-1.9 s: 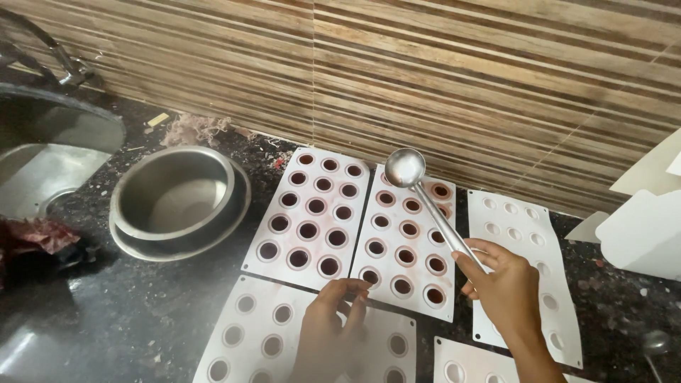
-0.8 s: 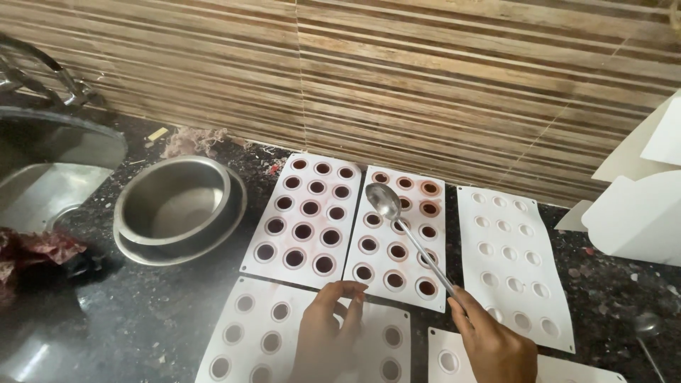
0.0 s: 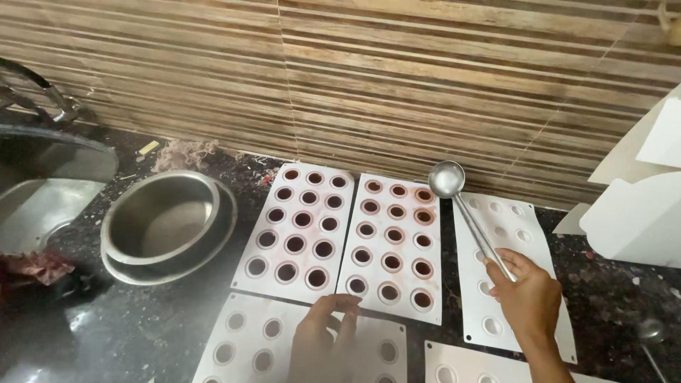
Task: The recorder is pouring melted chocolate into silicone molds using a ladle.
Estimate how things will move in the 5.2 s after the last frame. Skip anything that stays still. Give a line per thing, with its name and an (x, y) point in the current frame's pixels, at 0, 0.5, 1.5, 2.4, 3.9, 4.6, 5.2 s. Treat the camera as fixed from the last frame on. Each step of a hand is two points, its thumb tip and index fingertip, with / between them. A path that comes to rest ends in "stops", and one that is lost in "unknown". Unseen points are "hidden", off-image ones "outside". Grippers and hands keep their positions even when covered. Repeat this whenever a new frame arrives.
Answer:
steel ladle: (463, 207) (455, 209) (449, 213) (404, 233) (457, 207) (449, 213) (419, 240)
right hand: (487, 264)/(499, 253) (481, 268)/(492, 255) (476, 270)/(486, 258) (446, 302)/(453, 287) (482, 266)/(494, 255) (473, 271)/(484, 259) (456, 298)/(463, 292)

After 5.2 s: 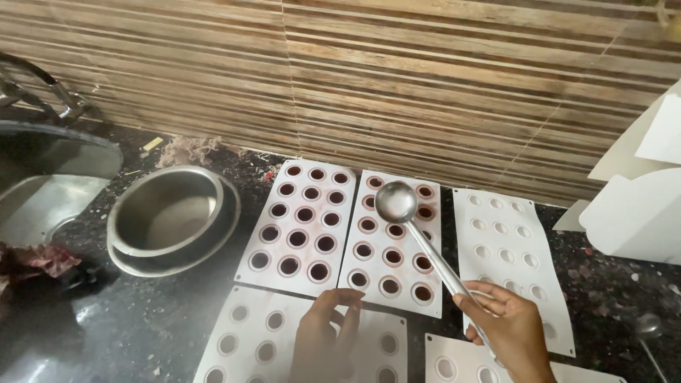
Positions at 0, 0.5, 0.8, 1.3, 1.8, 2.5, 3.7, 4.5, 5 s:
steel ladle: (420, 238) (402, 261) (402, 263) (406, 256) (397, 261) (469, 207) (453, 213) (432, 242) (401, 289)
left hand: (357, 306)/(358, 293) (354, 313)/(359, 297) (356, 316)/(362, 304) (356, 319)/(361, 308) (359, 320)/(364, 306) (361, 316)/(363, 300) (364, 308)/(367, 299) (345, 304)/(345, 292) (346, 303)/(340, 289)
right hand: (457, 295)/(464, 290) (444, 333)/(451, 319) (448, 343)/(458, 325) (464, 346)/(473, 332) (454, 344)/(461, 328) (492, 264)/(504, 254) (479, 273)/(489, 259) (472, 303)/(476, 293) (451, 366)/(458, 347)

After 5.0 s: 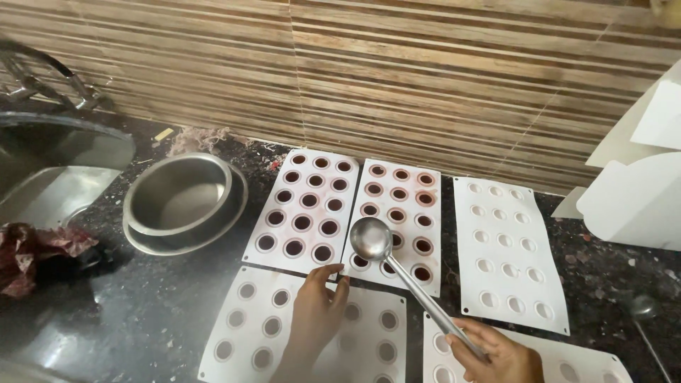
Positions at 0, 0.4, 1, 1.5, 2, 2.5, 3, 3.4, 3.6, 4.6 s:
steel ladle: (400, 270) (395, 277) (393, 269) (388, 272) (390, 271) (467, 210) (464, 210) (465, 211) (458, 214) (451, 224)
right hand: (448, 341)/(455, 324) (447, 357)/(452, 332) (469, 361)/(457, 339) (463, 363)/(448, 343) (449, 356)/(451, 330) (491, 279)/(501, 263) (491, 270)/(502, 256) (491, 273)/(502, 259) (489, 278)/(499, 266) (477, 279)/(483, 269)

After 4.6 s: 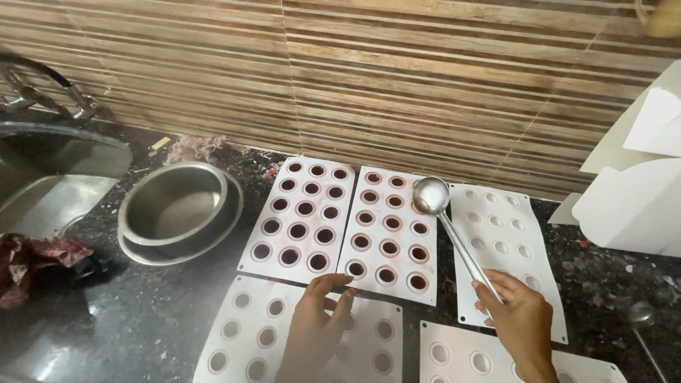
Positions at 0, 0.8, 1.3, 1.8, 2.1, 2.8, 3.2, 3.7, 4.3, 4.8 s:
steel ladle: (450, 230) (399, 274) (395, 281) (389, 280) (391, 273) (387, 280) (391, 280) (460, 219) (448, 221) (446, 233)
right hand: (476, 286)/(483, 276) (449, 340)/(454, 330) (446, 359)/(450, 337) (459, 376)/(451, 345) (465, 376)/(457, 347) (454, 373)/(447, 344) (449, 359)/(453, 336) (487, 278)/(497, 264) (478, 283)/(488, 269) (472, 287)/(479, 276)

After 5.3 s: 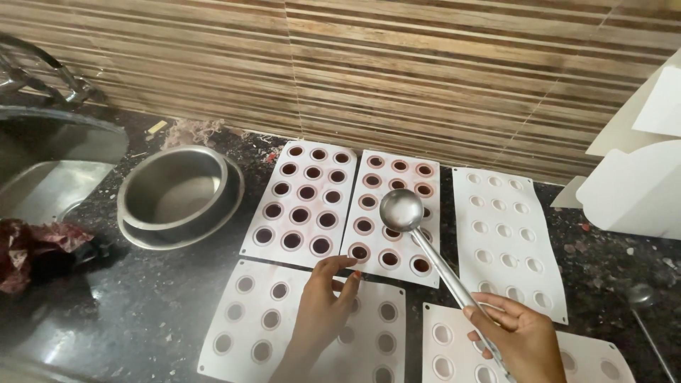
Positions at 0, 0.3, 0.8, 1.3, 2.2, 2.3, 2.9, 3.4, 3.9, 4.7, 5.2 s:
steel ladle: (427, 246) (428, 254) (420, 276) (419, 280) (422, 271) (422, 269) (461, 210) (456, 205) (448, 211) (434, 206) (408, 198)
right hand: (468, 309)/(472, 302) (470, 324)/(476, 314) (470, 360)/(474, 337) (479, 378)/(471, 358) (481, 373)/(475, 345) (481, 371)/(477, 345) (489, 272)/(502, 258) (482, 262)/(491, 251) (471, 268)/(481, 254) (455, 257)/(462, 247) (435, 245)/(442, 235)

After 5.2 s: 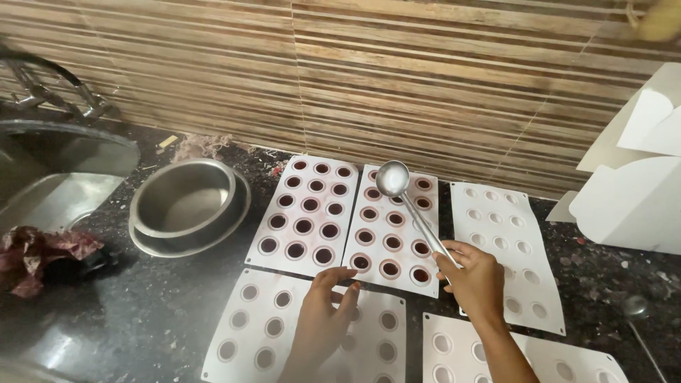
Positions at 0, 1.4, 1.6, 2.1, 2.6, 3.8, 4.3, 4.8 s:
steel ladle: (411, 209) (402, 209) (400, 208) (407, 217) (440, 216) (435, 262) (429, 247) (431, 234)
left hand: (356, 287)/(355, 271) (355, 287)/(354, 270) (356, 287)/(355, 270) (355, 287)/(354, 270) (359, 287)/(357, 273) (371, 291)/(369, 281) (367, 291)/(365, 281) (367, 289)/(366, 275)
right hand: (437, 255)/(443, 245) (427, 256)/(435, 243) (426, 256)/(433, 243) (428, 257)/(434, 250) (469, 273)/(474, 263) (465, 337)/(474, 322) (466, 331)/(476, 316) (459, 298)/(465, 285)

